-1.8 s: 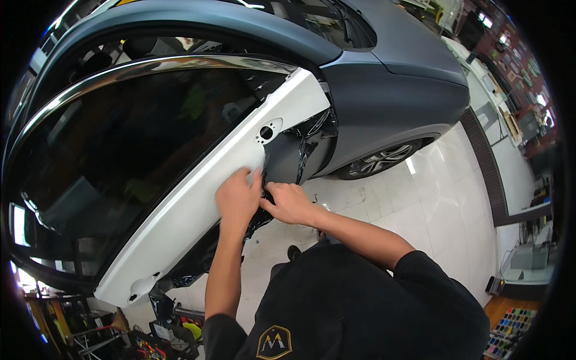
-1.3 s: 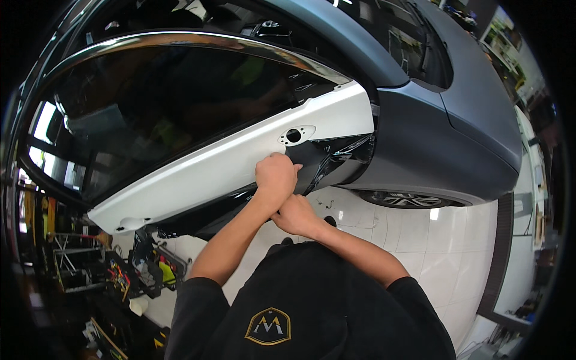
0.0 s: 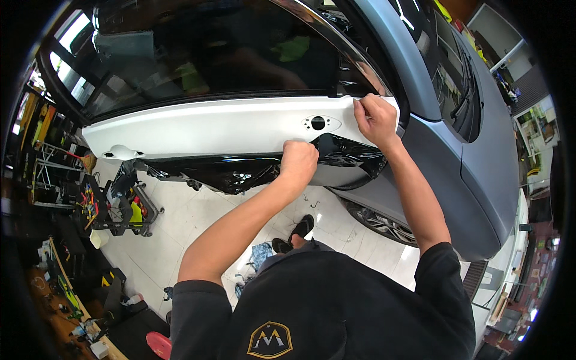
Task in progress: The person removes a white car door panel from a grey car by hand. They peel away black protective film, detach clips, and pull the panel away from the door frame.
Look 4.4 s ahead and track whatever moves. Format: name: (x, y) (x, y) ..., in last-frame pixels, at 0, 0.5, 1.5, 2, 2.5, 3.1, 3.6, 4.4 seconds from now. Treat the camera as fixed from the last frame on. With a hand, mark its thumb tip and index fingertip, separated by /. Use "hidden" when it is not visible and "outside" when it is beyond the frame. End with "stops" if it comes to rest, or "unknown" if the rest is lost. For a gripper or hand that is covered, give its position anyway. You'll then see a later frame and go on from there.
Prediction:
white car door: (239, 126) (234, 122) (241, 129) (240, 126) (239, 129) (232, 122) (224, 122) (231, 125)
black vinyl wrap film: (261, 169) (263, 171) (270, 172) (275, 168) (278, 170) (253, 179) (236, 178) (235, 198)
left hand: (304, 159)/(300, 163) (300, 132)/(335, 157) (316, 148)/(322, 164) (314, 158)/(314, 176) (318, 161)/(330, 164) (284, 171)/(295, 172) (259, 164)/(276, 159) (259, 198)/(270, 212)
right hand: (356, 103)/(363, 109) (379, 69)/(381, 64) (372, 70)/(376, 71) (368, 71)/(373, 73) (367, 70)/(372, 68) (375, 68)/(377, 68) stops

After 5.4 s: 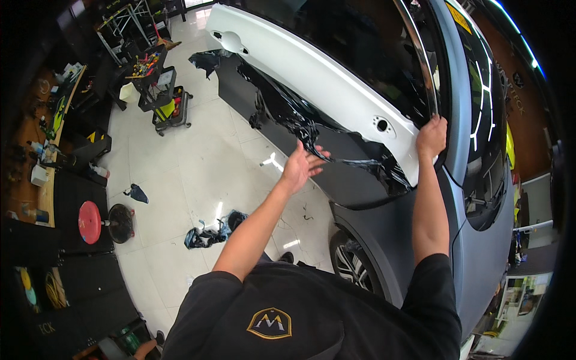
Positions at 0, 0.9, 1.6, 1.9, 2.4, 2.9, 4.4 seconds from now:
white car door: (311, 90) (291, 77) (253, 51) stops
black vinyl wrap film: (297, 121) (266, 86) (230, 69) (226, 68) (227, 70) (228, 72) (231, 79)
left hand: (298, 139)/(322, 150) (218, 78)/(216, 54) (221, 67)/(231, 64) (221, 67)/(230, 61) (226, 66)/(228, 61) (225, 76)/(227, 70) (225, 94)/(228, 88)
right hand: (436, 115)/(438, 119) (377, 120)/(390, 116) (234, 69)/(233, 60) (233, 65)/(233, 56) (235, 70)/(226, 61) (232, 76)/(227, 71) (235, 95)/(225, 84)

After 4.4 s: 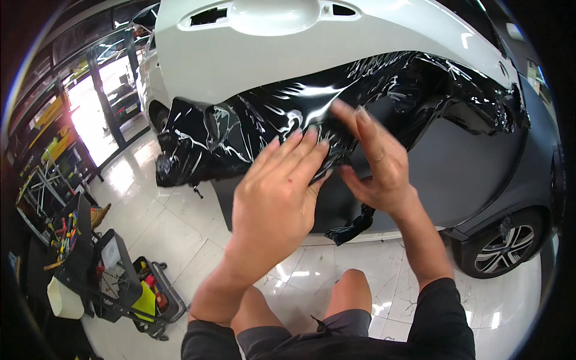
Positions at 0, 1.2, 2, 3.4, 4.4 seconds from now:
white car door: (337, 58) (337, 85) (320, 65) (261, 102) (244, 103)
black vinyl wrap film: (320, 108) (328, 75) (331, 130) (296, 144) (273, 150)
left hand: (318, 173)/(322, 144) (263, 101)/(253, 117) (311, 189)/(307, 156) (147, 163)/(167, 153) (200, 182)/(214, 177)
right hand: (343, 161)/(330, 120) outside outside (232, 196)/(193, 174) (227, 182)/(221, 172)

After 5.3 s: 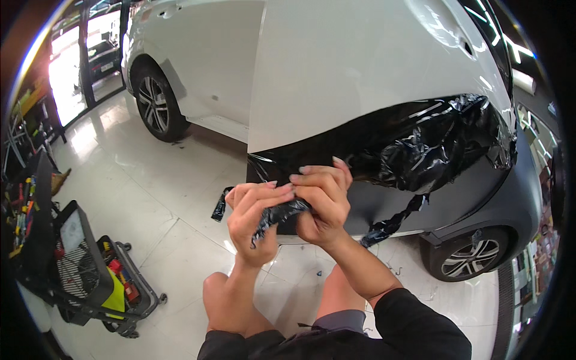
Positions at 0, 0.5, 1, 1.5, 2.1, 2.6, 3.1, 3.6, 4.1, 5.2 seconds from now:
white car door: (387, 85) (420, 141) (388, 152) (337, 137) (412, 213) (403, 232) (391, 248) (392, 273) (393, 231) (391, 205)
black vinyl wrap film: (392, 153) (417, 168) (381, 160) (351, 183) (433, 275) (387, 248) (384, 258) (378, 271) (380, 253) (369, 236)
left hand: (280, 214)/(289, 196) (265, 190)/(270, 176) (279, 192)/(277, 170) (289, 223)/(303, 190) (229, 217)/(233, 213) (247, 235)/(252, 228) (252, 231)/(251, 228) (241, 235)/(240, 227) (244, 239)/(254, 229) (238, 230)/(236, 221)
right hand: (303, 204)/(297, 193) (287, 185)/(288, 181) (286, 169)/(284, 165) (327, 196)/(330, 184) (354, 208)/(354, 188) (363, 204)/(365, 186) (365, 209)/(369, 192) (391, 219)/(394, 204) (363, 206)/(367, 194) (348, 208)/(369, 203)

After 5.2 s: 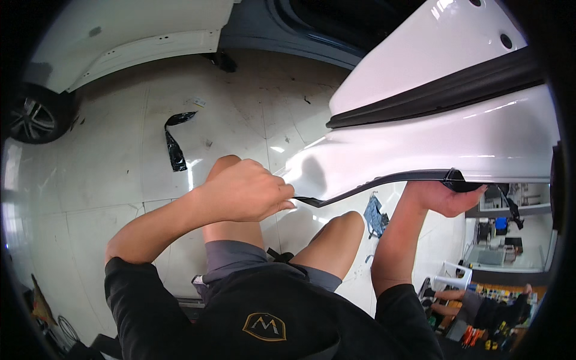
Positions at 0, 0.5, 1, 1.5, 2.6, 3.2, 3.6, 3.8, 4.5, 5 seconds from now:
white car door: (445, 121) (433, 118) (435, 118) (435, 119) (431, 117) (435, 117) (435, 112) (435, 116) (443, 97) (442, 106)
black vinyl wrap film: (457, 180) (460, 174) (459, 171) (466, 176) (462, 171) (462, 170) (469, 166) (464, 170) (453, 165) (454, 176)
left hand: (287, 209)/(267, 194) (301, 214)/(289, 189) (302, 206)/(280, 188) (292, 200)/(264, 186) (300, 224)/(277, 212) (327, 216)/(299, 195) (322, 213)/(296, 200) (314, 222)/(285, 209) (332, 207)/(307, 189) (322, 217)/(302, 216)
right hand: (466, 177)/(483, 176) (465, 172)/(486, 172) (468, 169)/(485, 158) (485, 184)/(491, 167) (474, 178)/(488, 156) (473, 177)/(485, 155) (488, 177)/(489, 148) (483, 179)/(488, 144) (486, 176)/(464, 159) (485, 177)/(465, 154)

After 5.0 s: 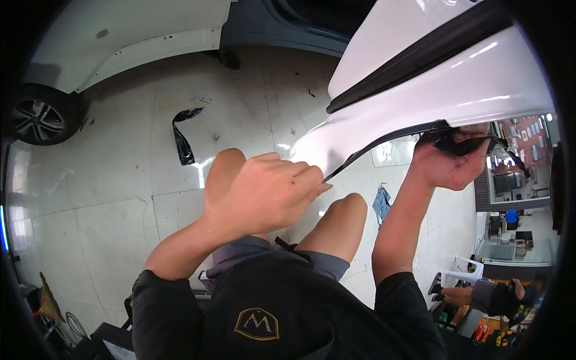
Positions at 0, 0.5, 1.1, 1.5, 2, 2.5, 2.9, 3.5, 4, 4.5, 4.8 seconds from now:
white car door: (432, 76) (439, 58) (458, 56) (452, 36) (448, 47) (455, 52) (442, 47) (456, 50) (452, 49) (454, 42) (457, 44)
black vinyl wrap film: (450, 140) (443, 125) (447, 134) (443, 111) (449, 122) (447, 132) (447, 117) (448, 124) (465, 99) (446, 126) (447, 124)
left hand: (321, 190)/(300, 189) (346, 184)/(315, 158) (341, 186)/(319, 183) (355, 175)/(306, 150) (351, 160)/(313, 144) (323, 184)/(304, 171) (357, 161)/(333, 134) (350, 153)/(334, 142) (337, 166)/(290, 117) (368, 146)/(328, 110) (376, 144)/(347, 138)
right hand: (485, 145)/(460, 121) (479, 135)/(452, 114) (473, 134)/(455, 113) (467, 132)/(442, 113) (476, 133)/(452, 115) (475, 147)/(453, 126) (471, 136)/(448, 121) (476, 135)/(450, 122) (463, 128)/(442, 112) (470, 139)/(445, 125) (472, 131)/(447, 114)

